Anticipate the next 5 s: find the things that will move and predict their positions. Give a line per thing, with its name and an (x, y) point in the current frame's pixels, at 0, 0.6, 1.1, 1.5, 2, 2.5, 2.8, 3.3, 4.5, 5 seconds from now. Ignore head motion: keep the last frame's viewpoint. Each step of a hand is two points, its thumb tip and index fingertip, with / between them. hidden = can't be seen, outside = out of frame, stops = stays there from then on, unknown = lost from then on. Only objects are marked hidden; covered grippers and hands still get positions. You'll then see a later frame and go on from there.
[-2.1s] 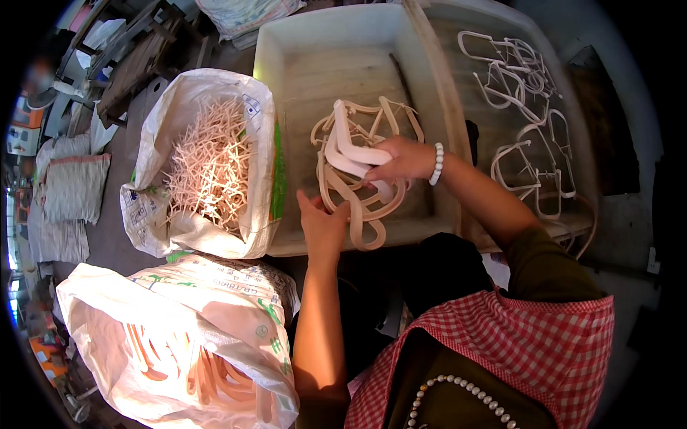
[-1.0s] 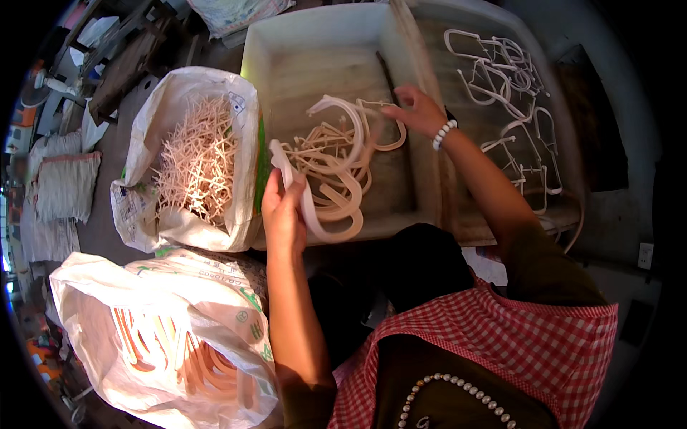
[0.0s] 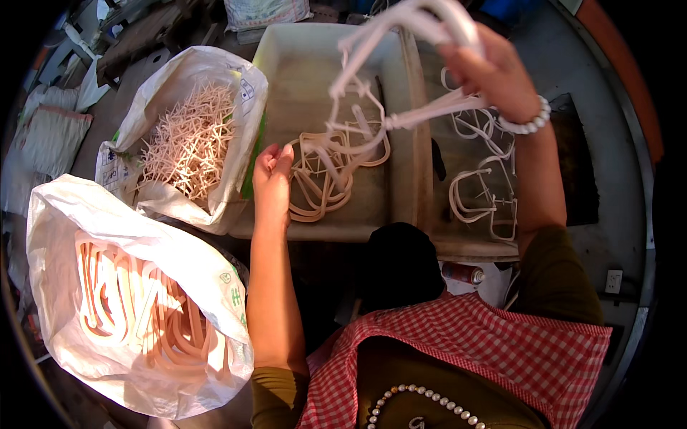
bunch of pale pink U-shaped plastic handles: (397, 75) (387, 91) (364, 120) (293, 165) (323, 154) (337, 143) (323, 135) (305, 165) (301, 183) (284, 213)
thin pink plastic sprue bunch: hidden hidden hidden hidden hidden hidden hidden hidden (351, 99) (321, 168)
left hand: (285, 147)/(274, 146) (289, 146)/(225, 136) (294, 156)/(283, 150) (265, 152)/(261, 162) (262, 145)/(272, 150) (275, 147)/(281, 150) (274, 141)/(294, 138) (232, 153)/(281, 130) (338, 178)/(337, 179) (328, 198)/(321, 198)
right hand: (446, 49)/(442, 49) (518, 28)/(477, 6) (509, 22)/(478, 6) (418, 98)/(425, 85) (373, 113)/(356, 124) (376, 110)/(369, 97) (338, 159)/(341, 131) (344, 199)/(337, 185) (330, 120)/(328, 109) (324, 181)/(318, 169)

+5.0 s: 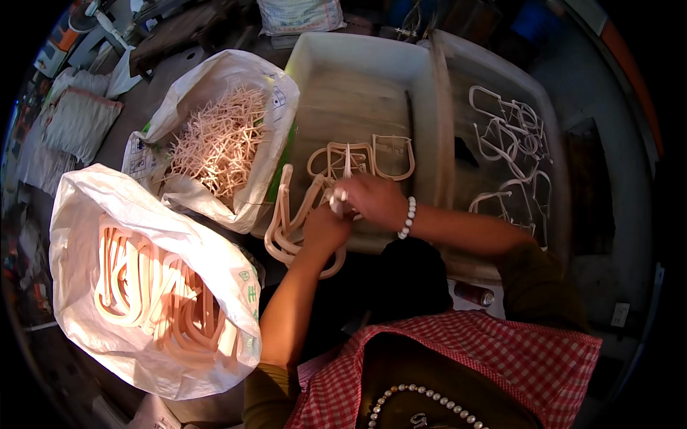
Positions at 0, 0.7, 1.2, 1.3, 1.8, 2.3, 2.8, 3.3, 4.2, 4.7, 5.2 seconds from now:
bunch of pale pink U-shaped plastic handles: (306, 220) (340, 210) (326, 191) (316, 185) (301, 179) (308, 176) (273, 189) (318, 188) (338, 196) (336, 199) (330, 187)
thin pink plastic sprue bunch: (345, 180) (344, 133) (374, 166) (380, 173) (409, 209) (331, 204) (322, 196) hidden hidden hidden hidden
left hand: (349, 210)/(343, 209) (349, 197)/(346, 198) (354, 207)/(345, 204) (356, 209)/(348, 201) (353, 195)/(338, 188) (335, 180)/(327, 179) (312, 166)/(307, 172) (323, 167)/(319, 162) (338, 183)/(340, 182) (346, 188)/(343, 190) (339, 194)/(332, 189)
right hand: (347, 194)/(342, 182) (353, 156)/(359, 111) (375, 180)/(375, 174) (387, 188)/(387, 183) (368, 180)/(366, 201) (322, 149)/(318, 166) (324, 196)/(321, 202) (269, 43)/(267, 22) (332, 174)/(320, 156) (381, 155)/(361, 141) (392, 203)/(382, 210)

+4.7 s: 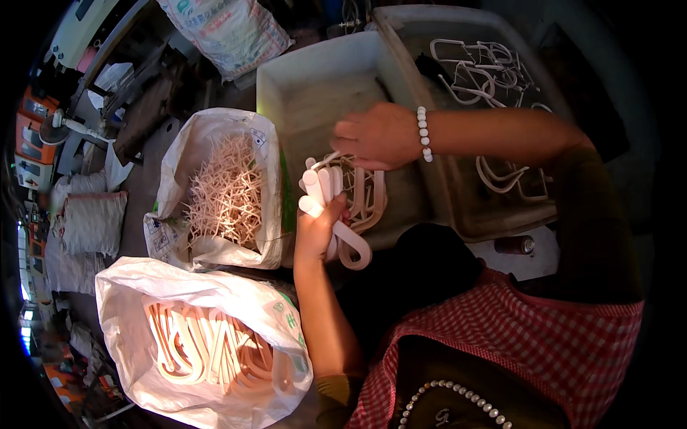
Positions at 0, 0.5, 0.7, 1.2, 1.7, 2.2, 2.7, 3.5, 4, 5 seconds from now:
bunch of pale pink U-shaped plastic handles: (338, 209) (332, 200) (283, 210) (321, 197) (318, 204) (305, 226) (317, 204) (335, 200) (335, 204) (319, 207)
single pale pink U-shaped plastic handle: (389, 142) (389, 142) (389, 142) (389, 142) (389, 142) (389, 142) (389, 142) (389, 142) (389, 142) (395, 163)
black and yellow glove: (430, 70) (430, 70) (430, 70) (430, 70) (430, 70) (436, 71) (453, 102) (501, 151) (537, 216) (542, 211)
thin pink plastic sprue: hidden (386, 181) (390, 118) hidden hidden hidden hidden hidden hidden hidden
left hand: (343, 197)/(342, 199) (342, 203)/(334, 201) (331, 196)/(314, 188) (326, 195)/(322, 198) (307, 218)/(307, 225) (288, 244)/(289, 254) (294, 225)/(296, 228) (307, 192)/(310, 189) (295, 193)/(301, 186) (306, 194)/(306, 197)
right hand: (362, 154)/(338, 149) (383, 196)/(379, 205) (403, 110)/(365, 125) (394, 72)/(390, 65) (429, 110)/(430, 97) (434, 101)/(440, 103) (453, 101)/(453, 107) (504, 140)/(507, 146) (548, 222)/(558, 226) (399, 183)/(397, 181)

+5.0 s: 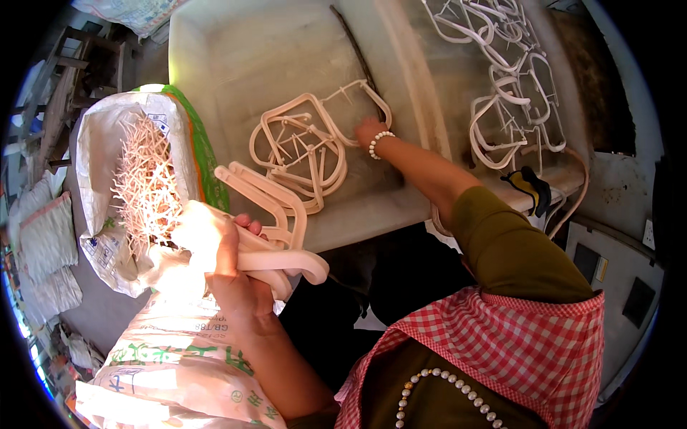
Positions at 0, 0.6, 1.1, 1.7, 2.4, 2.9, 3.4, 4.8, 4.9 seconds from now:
bunch of pale pink U-shaped plastic handles: (252, 236) (265, 227) (253, 206) (250, 243) (251, 255) (225, 215) (263, 232) (302, 291) (306, 299)
single pale pink U-shaped plastic handle: (356, 113) (331, 98) hidden hidden hidden hidden hidden hidden hidden
thin pink plastic sprue: hidden hidden hidden (196, 253) (202, 177) (397, 194) hidden hidden hidden
left hand: (227, 226)/(231, 216) (250, 205)/(250, 196) (255, 212)/(240, 187) (256, 214)/(238, 198) (240, 249)/(225, 216) (300, 218)/(279, 210) (249, 215)/(238, 191) (307, 271)/(293, 247) (308, 279)/(294, 253)
right hand: (361, 137)/(359, 134) (338, 151)/(334, 142) (315, 191)/(292, 177) (225, 270)/(207, 274) (230, 197)/(200, 189) (334, 229)/(345, 252) (75, 243)/(52, 199) (261, 289)/(244, 266) (261, 295)/(244, 275)

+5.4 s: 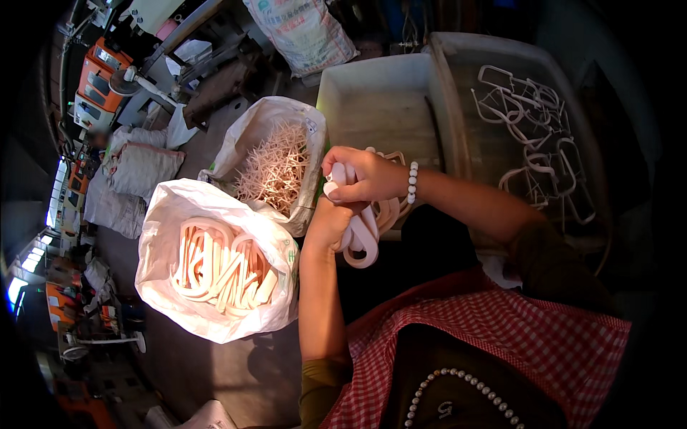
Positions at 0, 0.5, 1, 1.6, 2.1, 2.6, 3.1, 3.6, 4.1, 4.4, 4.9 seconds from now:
bunch of pale pink U-shaped plastic handles: (356, 209) (354, 225) (346, 219) (309, 189) (290, 227) (301, 219) (301, 239) (347, 218) (331, 245) (335, 245) (335, 239)
left hand: (367, 198)/(364, 181) (366, 212)/(363, 196) (361, 213)/(353, 193) (350, 229)/(356, 216) (335, 228)/(333, 220) (340, 225)/(338, 214) (346, 228)/(344, 212) (341, 203)/(330, 185) (318, 236)/(323, 225) (327, 249)/(337, 241) (310, 231)/(312, 219)
right hand: (337, 196)/(333, 176) (341, 203)/(333, 191) (349, 185)/(333, 161) (412, 93)/(352, 108) (344, 159)/(283, 179) (365, 130)/(298, 162) (382, 172)/(300, 192) (360, 243)/(340, 212) (359, 233)/(355, 233) (357, 218)/(355, 218) (359, 224)/(352, 217)

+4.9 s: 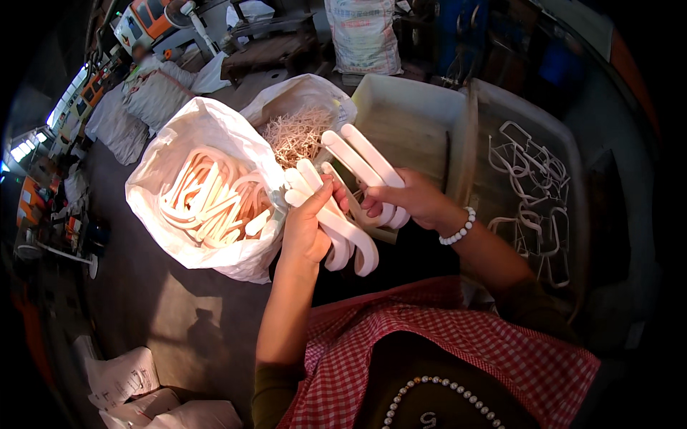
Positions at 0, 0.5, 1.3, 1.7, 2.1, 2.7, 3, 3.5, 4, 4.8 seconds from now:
bunch of pale pink U-shaped plastic handles: (343, 201) (373, 199) (392, 193) (398, 185) (371, 184) (364, 173) (364, 159) (364, 166) (357, 166) (347, 167)
red aerosol spray can: hidden hidden (493, 309) (493, 309) (493, 309) (495, 303) (503, 220) (447, 165) (404, 162) (395, 163)
left hand: (326, 184)/(328, 177) (379, 184)/(374, 168) (398, 205)/(393, 180) (398, 189)/(394, 181) (368, 170)/(363, 169) (371, 174)/(364, 164) (374, 164)/(369, 146) (371, 163)/(367, 149) (366, 166)/(365, 151) (367, 163)/(365, 154)
right hand: (372, 192)/(364, 188) (380, 213)/(369, 203) (382, 227)/(376, 204) (411, 229)/(409, 215) (514, 296)/(517, 296) (505, 301)/(522, 287) (538, 208)/(531, 187) (463, 114)/(425, 94) (397, 125)/(382, 117) (373, 140)/(366, 125)

